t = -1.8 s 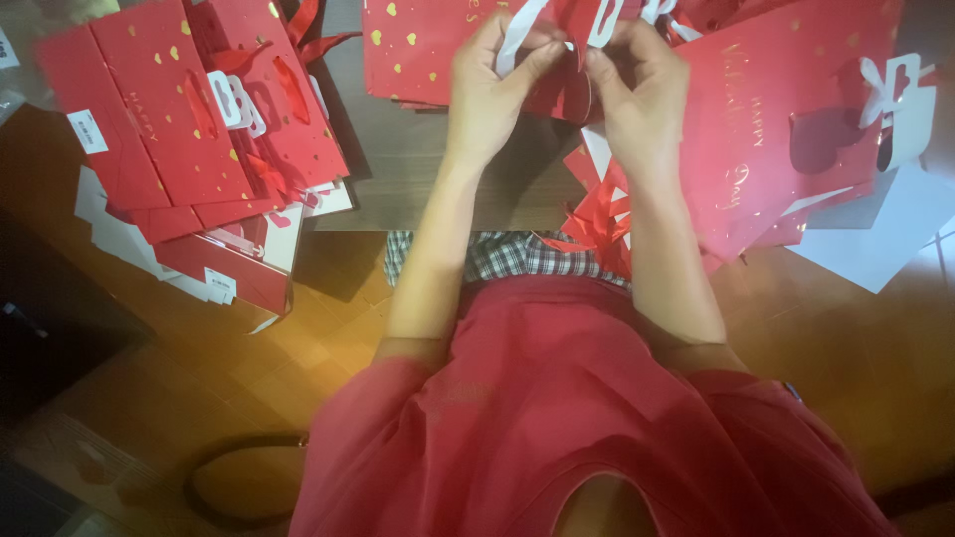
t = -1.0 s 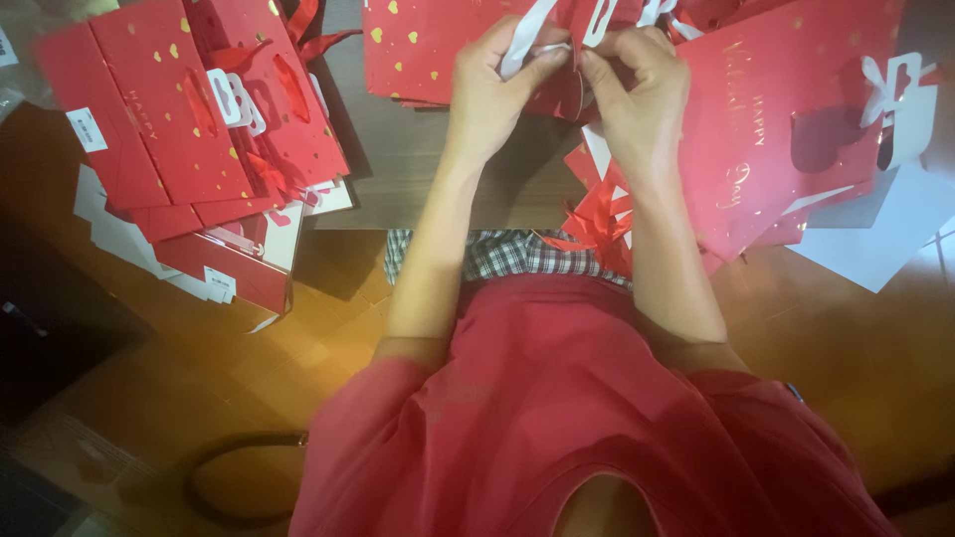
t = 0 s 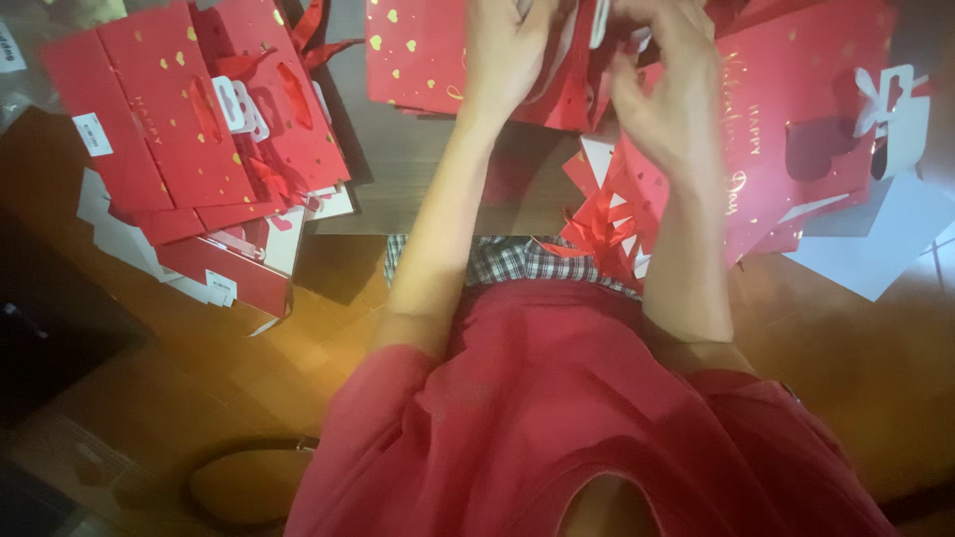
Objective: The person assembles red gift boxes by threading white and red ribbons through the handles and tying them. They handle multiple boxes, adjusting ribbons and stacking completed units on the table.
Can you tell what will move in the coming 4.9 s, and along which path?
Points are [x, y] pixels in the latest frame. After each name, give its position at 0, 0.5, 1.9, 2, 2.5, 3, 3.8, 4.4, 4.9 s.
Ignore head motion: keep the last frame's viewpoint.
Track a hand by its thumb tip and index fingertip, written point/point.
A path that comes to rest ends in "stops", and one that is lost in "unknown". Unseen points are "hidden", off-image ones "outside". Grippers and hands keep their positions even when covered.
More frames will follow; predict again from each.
red Valentine's gift bag with gold hearts: [463, 42] [462, 44] [483, 48] [485, 50] [484, 49] [550, 59] [470, 52] [480, 46] [520, 51]
white satin ribbon: [555, 57] [554, 69] [548, 70] [534, 62] [518, 187] [488, 181] [439, 172] stops
left hand: outside/[534, 10] outside/[557, 20] outside [489, 9]/[531, 78] [562, 56]/[544, 18] [552, 182]/[559, 183] [590, 80]/outside [547, 61]/[551, 3] [579, 77]/[580, 15]
right hand: [624, 56]/[617, 21] [609, 0]/[616, 4] outside/[638, 18] outside/[641, 20] outside [735, 27]/[747, 3] [665, 84]/[631, 77] [642, 58]/[625, 31] [723, 34]/outside

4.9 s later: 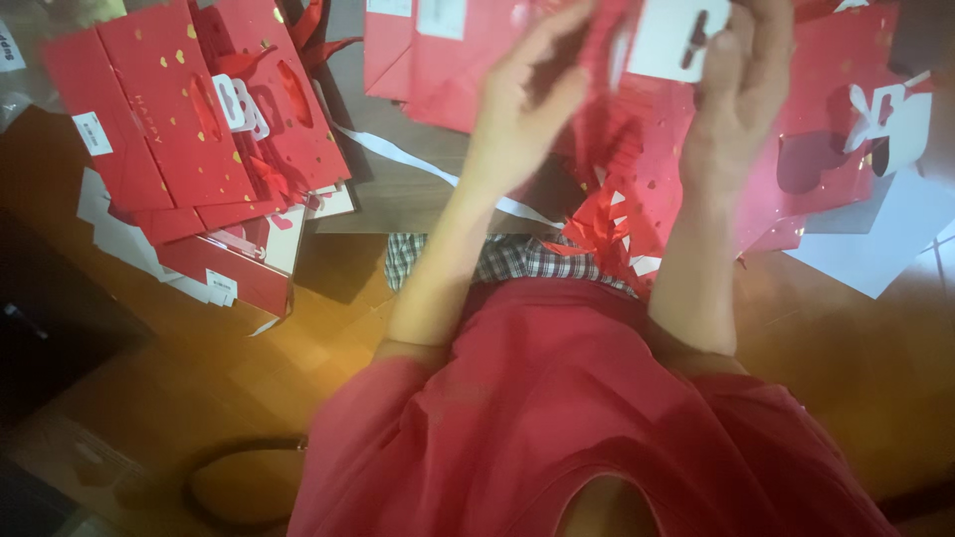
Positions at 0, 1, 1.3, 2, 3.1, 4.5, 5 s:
red Valentine's gift bag with gold hearts: [522, 52] [800, 137] [784, 132] stops
red Valentine's gift bag with gold hearts: [388, 52] [491, 46] [489, 46] [496, 59] [503, 52] [484, 45] [483, 43]
red satin ribbon: hidden [610, 17] [607, 12] [560, 71] [579, 15] [548, 24] [541, 32]
left hand: [581, 78]/[582, 16] [617, 35]/outside [596, 28]/[580, 23] [524, 0]/[526, 13] [570, 26]/[568, 19] [559, 17]/outside [561, 30]/[560, 25]
right hand: [725, 36]/outside [712, 52]/[745, 4] [613, 59]/[628, 16] [599, 72]/[610, 37] [615, 55]/[629, 15] [604, 54]/[601, 26] [595, 43]/[602, 13]

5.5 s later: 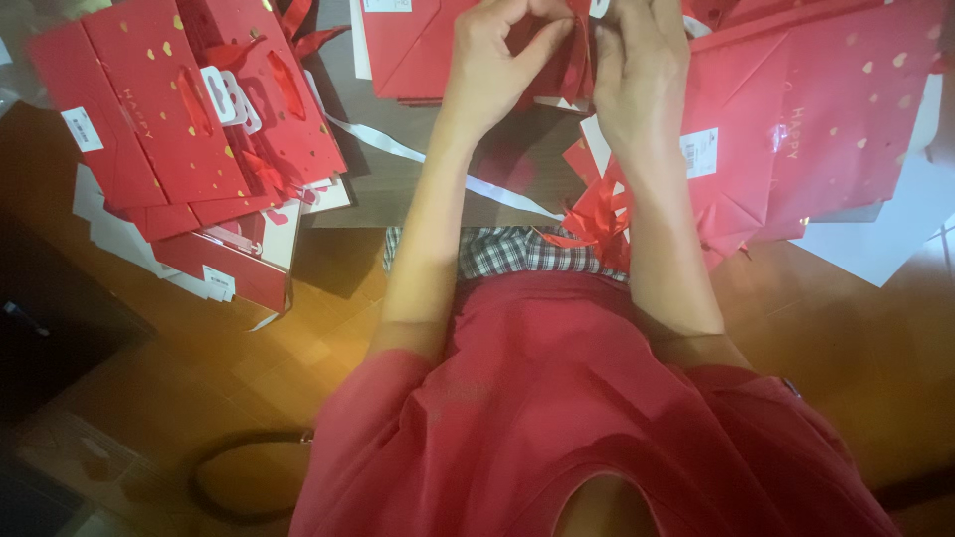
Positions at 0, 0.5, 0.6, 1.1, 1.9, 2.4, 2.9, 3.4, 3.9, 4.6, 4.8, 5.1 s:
left hand: [562, 23]/[559, 19] [543, 10]/outside [538, 6]/outside [562, 12]/outside [556, 21]/[557, 7] [560, 19]/[562, 1] [560, 20]/[569, 5] [569, 19]/[575, 3] [540, 5]/outside [550, 19]/outside [555, 24]/outside [564, 32]/outside
right hand: [611, 34]/[609, 4] [615, 9]/[615, 3] [613, 10]/[616, 1] [581, 28]/outside [586, 38]/[590, 14] [595, 34]/[602, 18] [590, 37]/[599, 26] [608, 28]/[602, 21] [591, 34]/[601, 25] [590, 38]/[594, 36] stops

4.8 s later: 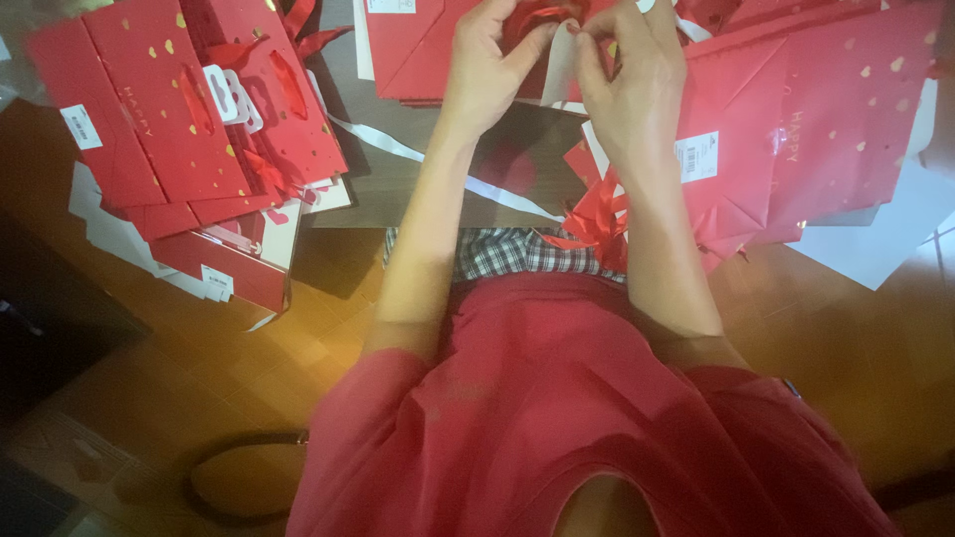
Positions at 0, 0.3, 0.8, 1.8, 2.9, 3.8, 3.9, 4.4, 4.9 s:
red Valentine's gift bag with gold hearts: [475, 36] [474, 35] [476, 35] [475, 33] [483, 35] [577, 35] [627, 32] [497, 90] [500, 74]
red satin ribbon: [537, 15] [540, 20] [521, 15] [549, 102] [527, 104] [501, 230] stops
white satin ribbon: hidden hidden hidden hidden hidden hidden hidden [598, 62] [616, 28]
left hand: [555, 26]/outside [564, 34]/outside [561, 0]/outside outside/[552, 3] outside [608, 138]/[614, 121] [612, 141]/[617, 124] [557, 54]/[554, 45] [605, 40]/[588, 35]
right hand: [587, 41]/[596, 39] [589, 35]/[595, 35] [605, 37]/outside outside outside/[659, 15] [739, 33]/[750, 8] [721, 69]/[729, 49] [673, 87]/[633, 65] [632, 65]/[671, 5]

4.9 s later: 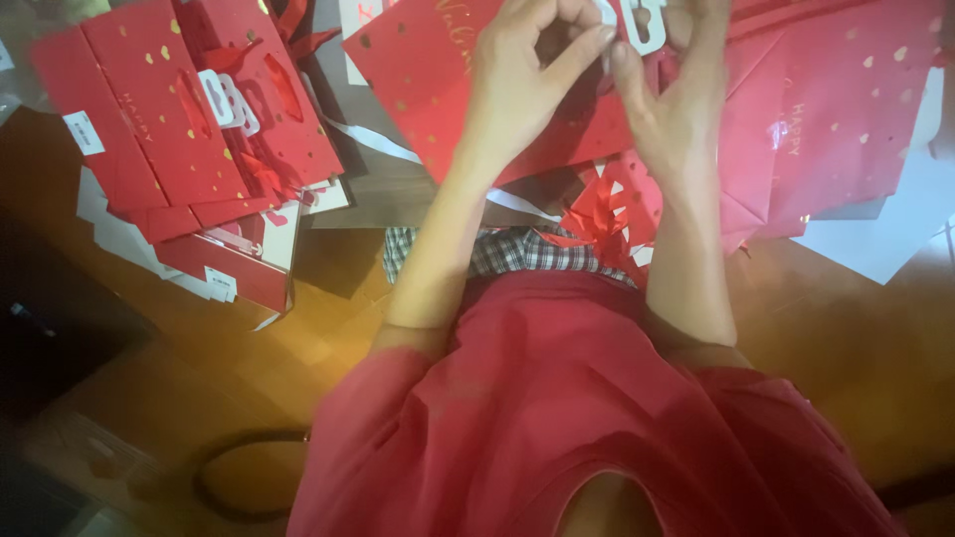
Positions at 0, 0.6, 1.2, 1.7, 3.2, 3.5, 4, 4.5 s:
red Valentine's gift bag with gold hearts: [492, 75] [495, 69] [475, 48] [472, 48] [483, 52] [481, 50] [485, 56] [490, 58]
white satin ribbon: [606, 27] [589, 32] [581, 33] [560, 31] [553, 24] [529, 15] [525, 15] [541, 71]
left hand: [596, 38]/[580, 34] [557, 40]/[556, 18] [585, 33]/[570, 28] [569, 30]/[564, 29] [558, 22]/[555, 23] outside/[530, 6] outside/[549, 28] [560, 9]/outside
right hand: [624, 63]/[661, 2] [633, 51]/[644, 9] [644, 39]/outside [608, 46]/[608, 22] [618, 37]/[619, 23] [625, 20]/[630, 13] [635, 47]/[624, 12] [609, 23]/outside

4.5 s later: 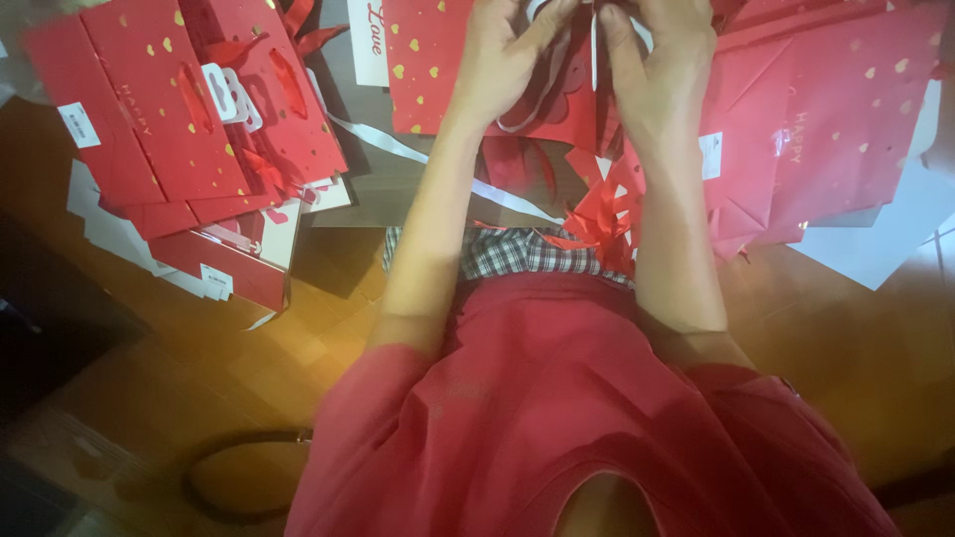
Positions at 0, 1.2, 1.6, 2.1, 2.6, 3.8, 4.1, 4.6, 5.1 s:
red Valentine's gift bag with gold hearts: [492, 52] [504, 60] [505, 59] [499, 58] [507, 45] [503, 46] [509, 44] stops
white satin ribbon: [543, 67] [555, 15] [568, 56] [552, 16] stops
dark red heart-shaped tag: [549, 90] [549, 90] [549, 90] [549, 96] [555, 95] [566, 100] [577, 101] [583, 93] [593, 86]
left hand: [563, 5]/outside [532, 38]/[536, 9] [552, 69]/[558, 36] [544, 86]/[546, 67] [529, 87]/[525, 82] [543, 92]/[546, 79] [543, 97]/[546, 90] [559, 91]/[559, 77] [583, 70]/[585, 56]
right hand: [613, 19]/outside [669, 18]/outside [599, 71]/[596, 42] [596, 78]/[594, 69] [566, 96]/[592, 62] [646, 88]/[652, 57] [639, 97]/[666, 41] [655, 54]/[682, 23] [674, 42]/outside

